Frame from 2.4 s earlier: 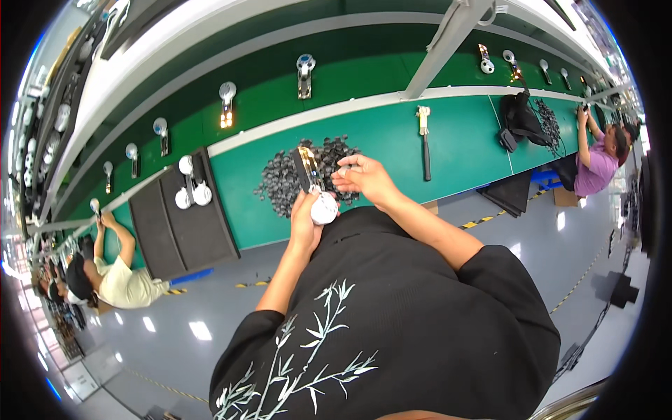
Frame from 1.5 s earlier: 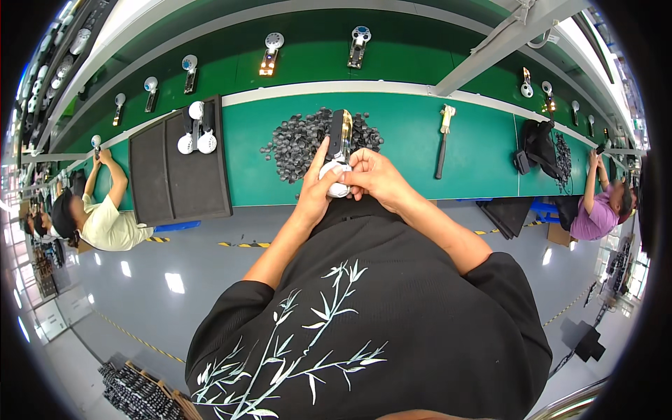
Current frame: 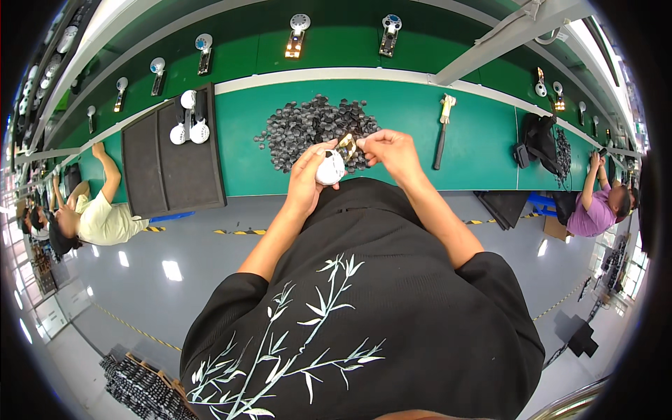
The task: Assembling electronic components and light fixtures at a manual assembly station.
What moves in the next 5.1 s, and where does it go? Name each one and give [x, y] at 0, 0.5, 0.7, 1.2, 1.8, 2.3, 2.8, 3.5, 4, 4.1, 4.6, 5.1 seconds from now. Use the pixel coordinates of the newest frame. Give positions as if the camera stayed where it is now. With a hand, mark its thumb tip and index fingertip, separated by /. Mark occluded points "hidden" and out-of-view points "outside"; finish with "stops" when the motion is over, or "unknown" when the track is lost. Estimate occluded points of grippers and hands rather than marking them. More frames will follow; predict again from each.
soccer-ball light with black handle: [335, 161] [332, 173] [337, 166] [333, 176] [303, 184] [304, 181] [312, 180] [316, 176] [310, 181] [307, 182] [299, 186] [284, 193]
left hand: [323, 153]/[336, 144] [332, 163]/[342, 152] [345, 169]/[348, 147] [339, 194]/[338, 161] [315, 206]/[303, 163] [277, 148]/[306, 136] [289, 142]/[303, 129] [299, 142]/[311, 131] [300, 147]/[304, 129] [294, 148]/[296, 129] [273, 154]/[282, 136] [274, 151]/[297, 144]
right hand: [363, 142]/[365, 145] [339, 175]/[345, 168] [348, 172]/[352, 162] [381, 136]/[380, 132] [375, 150]/[381, 144] [361, 134]/[358, 128] [334, 150]/[330, 133] [320, 157]/[329, 156] [337, 149]/[341, 136] [357, 138]/[361, 132] [371, 164]/[376, 157] [361, 149]/[360, 144]

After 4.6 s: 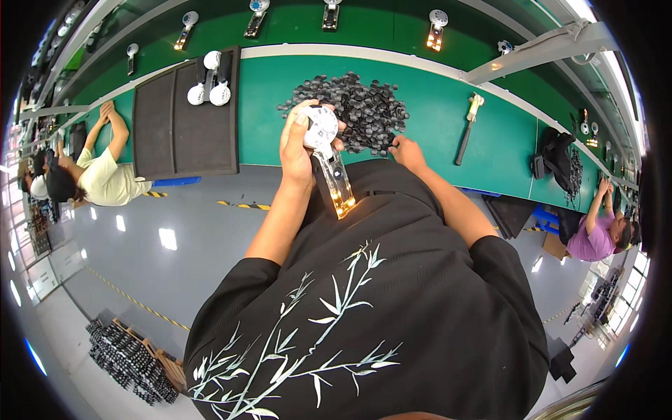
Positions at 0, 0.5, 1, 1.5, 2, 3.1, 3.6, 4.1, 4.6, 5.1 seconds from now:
soccer-ball light with black handle: [328, 157] [307, 164] [339, 178] [343, 184] [339, 201] [339, 124] [417, 89] [469, 44] stops
soccer-ball light with black handle: [256, 17] [256, 17] [256, 17] [256, 17] [256, 17] [256, 17] [256, 17] [256, 17] outside [124, 22]
left hand: [306, 120]/[316, 103] [303, 119]/[327, 115] [331, 133]/[344, 128] [338, 138]/[346, 114] [334, 151]/[346, 132] [332, 134]/[351, 124] [340, 142]/[347, 131] [350, 143]/[353, 142] [337, 147]/[334, 149] [319, 99]/[346, 110]
right hand: [391, 150]/[397, 144] [387, 132]/[386, 128] [356, 155]/[358, 156] [349, 162]/[349, 135] [344, 175]/[338, 152] [359, 147]/[357, 124] [418, 80]/[412, 78] [385, 73]/[384, 80] [350, 37]/[368, 41] [378, 104]/[368, 97]

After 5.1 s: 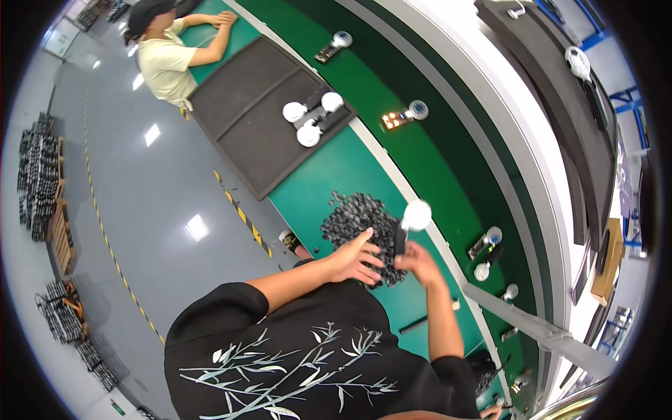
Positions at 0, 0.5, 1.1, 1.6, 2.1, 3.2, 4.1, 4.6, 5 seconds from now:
soccer-ball light with black handle: [410, 226] [340, 308] [330, 336] [332, 335] [335, 330] [386, 334] [388, 336] [396, 351] [401, 324]
left hand: [372, 232]/[377, 250] [365, 258]/[368, 273] [363, 275]/[368, 284] [363, 275]/[368, 283] [369, 269]/[370, 282] [375, 264]/[381, 262] [368, 264]/[381, 267] [373, 301]/[386, 275] [373, 285]/[384, 270]
right hand: [399, 262]/[397, 249] [390, 257]/[392, 245] [394, 249]/[399, 246] [396, 254]/[395, 250] [402, 267]/[403, 259] [388, 287]/[384, 290] [376, 289]/[379, 279] [360, 292]/[376, 272] [370, 283]/[376, 268]

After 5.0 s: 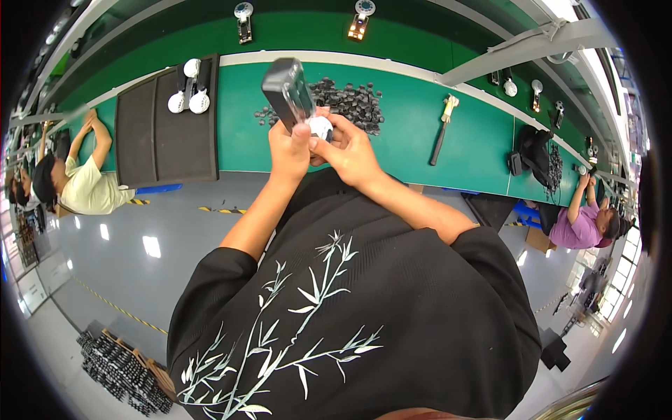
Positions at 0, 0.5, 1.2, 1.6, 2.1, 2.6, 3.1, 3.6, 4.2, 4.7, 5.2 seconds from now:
soccer-ball light with black handle: [299, 107] [298, 131] [303, 129] [311, 127] [316, 129] [311, 130] [330, 124] [316, 138] [302, 150] [307, 138] [301, 144]
left hand: [310, 130]/[319, 114] [303, 136]/[307, 135] [303, 132]/[310, 135] [313, 130]/[317, 135] [311, 125]/[321, 126] [304, 121]/[319, 127] [317, 129]/[329, 136] [307, 125]/[316, 123] [310, 155]/[305, 132] [310, 151]/[304, 116] [266, 103]/[303, 110]
right hand: [320, 136]/[317, 122] [376, 134]/[382, 129] [369, 124]/[367, 122] [327, 148]/[322, 142] [322, 155]/[326, 136] [314, 156]/[318, 139] [323, 147]/[337, 118] [324, 136]/[320, 129] [349, 133]/[351, 129] [348, 132]/[349, 133] [343, 109]/[338, 108]

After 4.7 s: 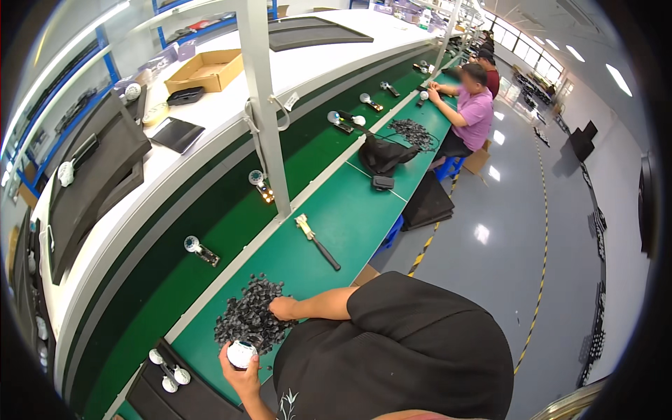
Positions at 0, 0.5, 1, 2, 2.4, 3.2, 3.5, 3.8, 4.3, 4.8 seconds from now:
soccer-ball light with black handle: [242, 354] [241, 360] [247, 349] [238, 356] [248, 374] [265, 388] [248, 380] [234, 367] [256, 364] [263, 363]
left hand: [251, 358]/[227, 345] [202, 357]/[221, 344] [218, 341]/[225, 329] [219, 357]/[228, 339] [239, 373]/[245, 355] [302, 392]/[254, 372] [279, 384]/[234, 363] [205, 362]/[207, 346] [216, 353]/[226, 340] [230, 346]/[237, 333]
right hand: [275, 313]/[277, 313] [247, 314]/[245, 316] [235, 330]/[228, 328] [235, 348]/[236, 344] [255, 377]/[250, 371] [284, 399]/[253, 376] [255, 375]/[249, 373] [270, 290]/[273, 294] [292, 293]/[292, 287] [254, 334]/[254, 334]

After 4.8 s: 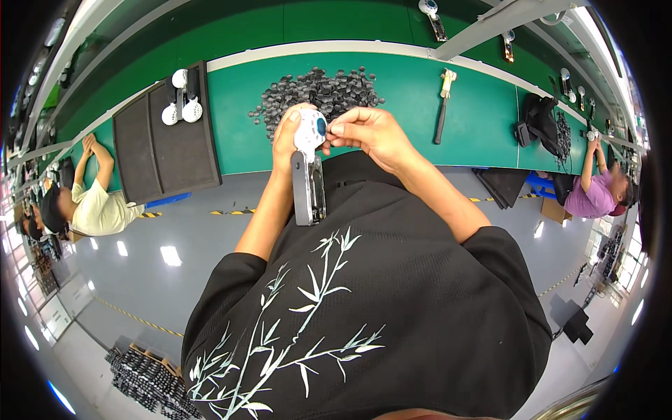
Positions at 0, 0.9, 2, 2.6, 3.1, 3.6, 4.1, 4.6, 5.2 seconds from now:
soccer-ball light with black handle: [309, 161] [313, 165] [297, 174] [299, 167] [293, 175] [297, 169] [307, 172] [317, 174] [322, 175]
left hand: [292, 114]/[313, 107] [290, 135]/[314, 104] [296, 161]/[301, 120] [278, 130]/[294, 109] [283, 132]/[303, 127] [289, 122]/[314, 122] [299, 123]/[319, 128] [313, 127]/[328, 136] [330, 144]/[334, 124]
right hand: [340, 125]/[338, 125] [336, 151]/[329, 113] [357, 103]/[342, 98] [372, 117]/[373, 109] [368, 115]/[366, 113] [366, 101]/[360, 93] [332, 139]/[326, 131] [327, 147]/[323, 128] [328, 162]/[323, 129]

